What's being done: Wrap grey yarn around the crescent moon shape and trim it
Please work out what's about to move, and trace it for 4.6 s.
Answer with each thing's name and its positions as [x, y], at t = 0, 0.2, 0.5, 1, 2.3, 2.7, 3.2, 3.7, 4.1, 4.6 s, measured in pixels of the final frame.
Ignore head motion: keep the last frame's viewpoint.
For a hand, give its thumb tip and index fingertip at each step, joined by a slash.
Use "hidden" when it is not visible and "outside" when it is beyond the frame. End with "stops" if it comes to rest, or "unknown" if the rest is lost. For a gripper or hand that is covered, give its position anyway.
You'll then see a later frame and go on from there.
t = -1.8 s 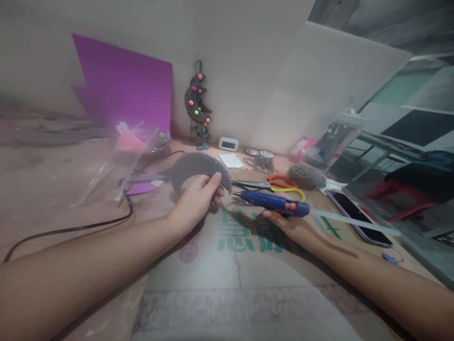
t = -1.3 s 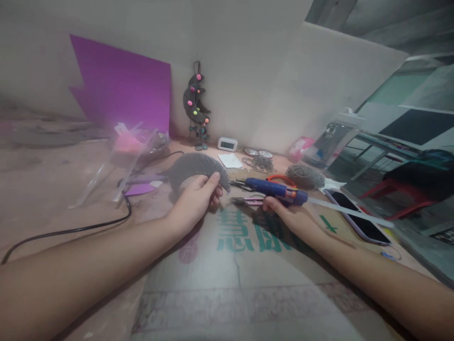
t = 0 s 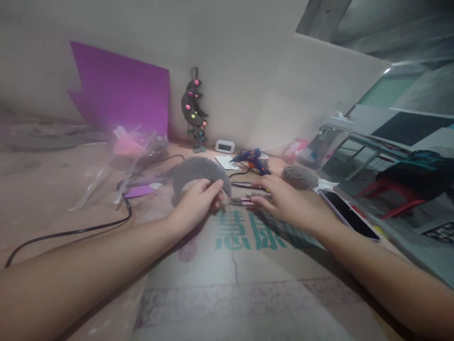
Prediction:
grey yarn-wrapped crescent moon: [198, 169] [198, 169] [199, 169] [199, 169] [206, 174] [205, 174] [205, 175] [205, 175] [206, 175] [209, 173]
small thread snips: [243, 202] [241, 202] [242, 203] [262, 212] [254, 219] [258, 212] [254, 221] [254, 217] [257, 209] [259, 205]
left hand: [224, 180]/[221, 195] [226, 182]/[221, 197] [226, 182]/[222, 197] [225, 181]/[222, 198] [236, 193]/[228, 208] [237, 193]/[227, 210] stops
right hand: [253, 196]/[253, 187] [246, 206]/[245, 201] [251, 204]/[250, 207] [252, 212]/[251, 210] [254, 211]/[245, 214] [251, 210]/[246, 206] [241, 216]/[243, 212] [248, 216]/[245, 215] [244, 208]/[246, 210] [243, 209]/[244, 212]

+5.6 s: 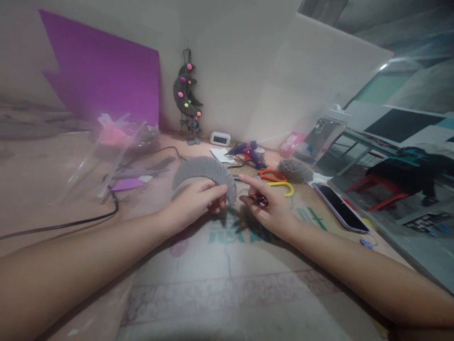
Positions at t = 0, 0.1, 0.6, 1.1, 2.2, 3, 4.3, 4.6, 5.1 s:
grey yarn-wrapped crescent moon: [203, 168] [206, 170] [227, 178] [201, 165] [204, 166] [204, 166] [197, 160] [196, 158] [218, 234]
small thread snips: [258, 198] [258, 200] [269, 183] [266, 189] [269, 185] [269, 187] [280, 172] [280, 170] [271, 174]
left hand: [230, 187]/[223, 204] [234, 192]/[225, 209] [241, 201]/[236, 206] [223, 177]/[223, 192] [228, 181]/[223, 198] [229, 184]/[222, 200] [222, 175]/[219, 191] [223, 179]/[220, 194] [227, 205]/[252, 190]
right hand: [245, 198]/[237, 181] [245, 200]/[237, 186] [249, 187]/[252, 193] [246, 188]/[241, 184] [249, 187]/[242, 185] [249, 185]/[245, 188] [265, 169]/[263, 171] [268, 166]/[266, 178] [255, 174]/[259, 182]

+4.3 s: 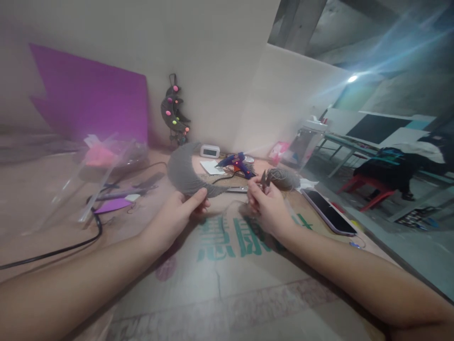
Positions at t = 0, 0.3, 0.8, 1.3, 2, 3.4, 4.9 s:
grey yarn-wrapped crescent moon: [183, 176] [183, 174] [206, 251] [208, 250] [219, 235] [235, 270] [231, 242]
small thread snips: [265, 182] [266, 179] [258, 184] [257, 186] [258, 193] [246, 240] [253, 219]
left hand: [209, 189]/[208, 205] [210, 192]/[208, 208] [214, 219]/[235, 203] [213, 224]/[233, 204] [203, 213]/[227, 185] [223, 225]/[224, 214] [221, 205]/[220, 218]
right hand: [250, 181]/[250, 182] [253, 176]/[254, 188] [243, 185]/[248, 192] [241, 188]/[245, 192] [245, 193]/[237, 196] [228, 241]/[236, 248] [232, 215]/[246, 227]

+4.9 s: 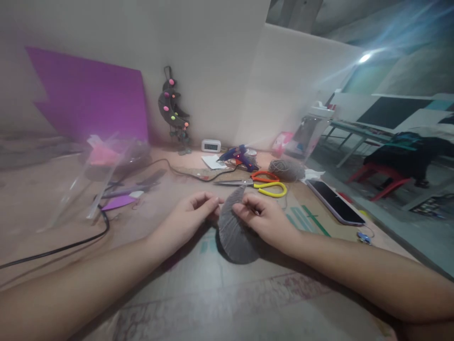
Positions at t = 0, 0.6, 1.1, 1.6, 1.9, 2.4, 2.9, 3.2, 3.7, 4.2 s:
grey yarn-wrapped crescent moon: [233, 234] [220, 211] [211, 206] [211, 210] [212, 212] stops
small thread snips: [255, 211] [254, 185] [254, 187] [247, 196] [250, 200] [251, 203] [251, 192] [247, 192] [240, 193] [232, 199]
left hand: [222, 199]/[221, 211] [218, 194]/[215, 203] [208, 189]/[208, 198] unknown
right hand: [233, 208]/[247, 219] [238, 189]/[239, 193] [239, 188]/[245, 197] [235, 199]/[239, 201] [240, 204]/[238, 205] [245, 209]/[243, 210] [237, 195]/[238, 198] [245, 197]/[234, 188] [237, 199]/[231, 188] [233, 207]/[226, 195]

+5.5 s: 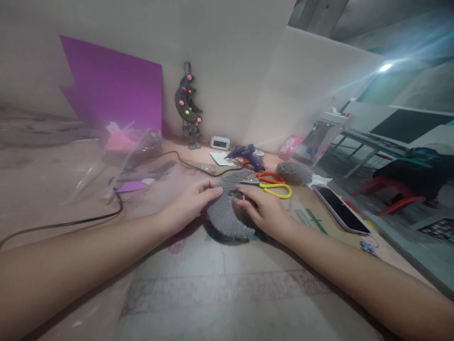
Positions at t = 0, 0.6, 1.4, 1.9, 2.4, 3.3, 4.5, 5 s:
small thread snips: [238, 194] [243, 190] [242, 188] [241, 190] [244, 187] [240, 195] [243, 189] [243, 188]

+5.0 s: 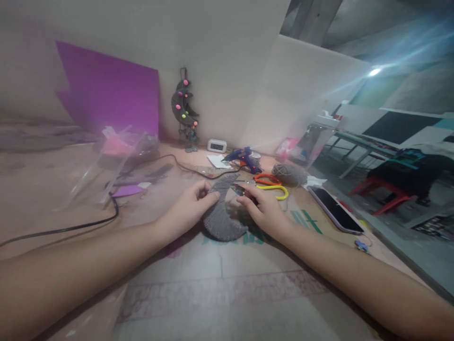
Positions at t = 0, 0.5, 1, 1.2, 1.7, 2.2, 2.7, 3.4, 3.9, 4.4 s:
left hand: [222, 193]/[212, 199] [223, 197]/[215, 201] [224, 195]/[215, 200] [223, 193]/[213, 197] [224, 194]/[214, 200] [225, 195]/[215, 201] [225, 193]/[216, 199] [226, 196]/[224, 199] stops

